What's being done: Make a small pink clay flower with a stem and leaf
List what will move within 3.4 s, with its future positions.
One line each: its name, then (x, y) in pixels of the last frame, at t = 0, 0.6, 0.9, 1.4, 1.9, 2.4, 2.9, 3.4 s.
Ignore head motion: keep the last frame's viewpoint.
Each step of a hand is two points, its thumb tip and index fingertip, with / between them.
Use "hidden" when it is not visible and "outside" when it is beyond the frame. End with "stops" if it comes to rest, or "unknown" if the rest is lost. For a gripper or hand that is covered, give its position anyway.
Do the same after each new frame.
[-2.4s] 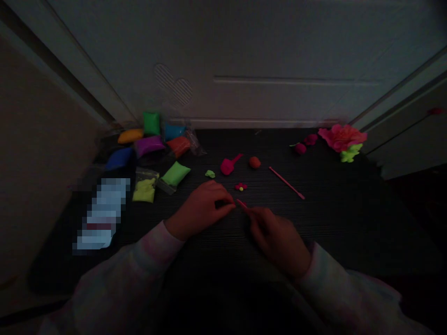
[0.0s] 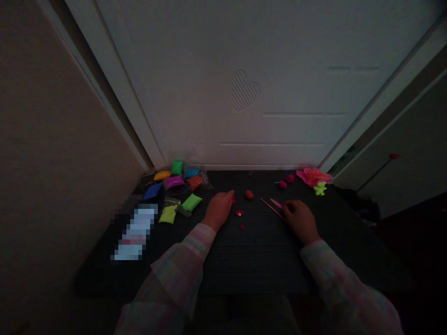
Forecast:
large pink clay lump: (233, 197) (232, 195) (219, 189) (213, 194) (221, 193) (227, 192) stops
left hand: (232, 200)/(235, 194) (234, 198)/(235, 190) (217, 185)/(220, 184) (213, 179)/(211, 193) (231, 180)/(234, 183) (234, 190)/(237, 192) (231, 195)/(232, 191) (222, 203)/(225, 203)
right hand: (284, 206)/(282, 207) (284, 205)/(283, 207) (284, 205)/(282, 207) (284, 205)/(281, 207) (284, 205)/(281, 207) (283, 205)/(280, 207) (262, 217)/(258, 214) (242, 232)/(239, 230)

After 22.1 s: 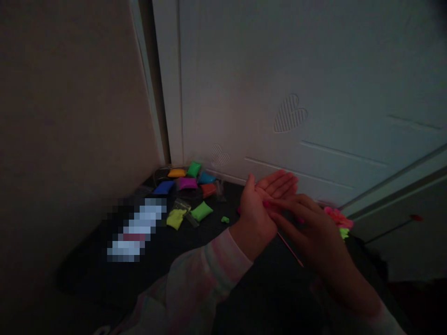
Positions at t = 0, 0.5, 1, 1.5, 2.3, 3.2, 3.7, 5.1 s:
small pink clay petal: (267, 204) (290, 219) (280, 232) (261, 241) stops
left hand: (252, 175)/(285, 173) (268, 175)/(296, 181) (248, 226)/(251, 223) (248, 245)/(254, 224) (248, 242)/(257, 228) (251, 245)/(255, 240) stops
right hand: (272, 215)/(267, 205) (288, 227)/(285, 218) (280, 239)/(278, 232) (262, 251)/(258, 236) (261, 252)/(258, 244) (263, 249)/(259, 243) stops

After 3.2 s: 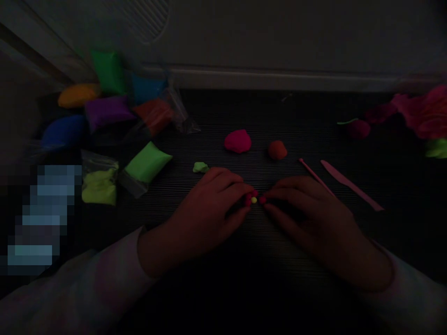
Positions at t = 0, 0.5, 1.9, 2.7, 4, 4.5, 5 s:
small green clay piece: (200, 167) (200, 167) (200, 167) hidden (211, 154) hidden hidden
left hand: (249, 206)/(255, 193) (249, 208)/(254, 195) (250, 208)/(257, 196) (218, 192)/(239, 170) (210, 166)/(215, 151) (235, 162)/(245, 132) (244, 164)/(251, 130)
right hand: (271, 207)/(264, 197) (269, 204)/(265, 197) (272, 203)/(263, 197) (271, 207)/(261, 190) (271, 177)/(260, 169) (272, 176)/(261, 171) (272, 167)/(267, 143)

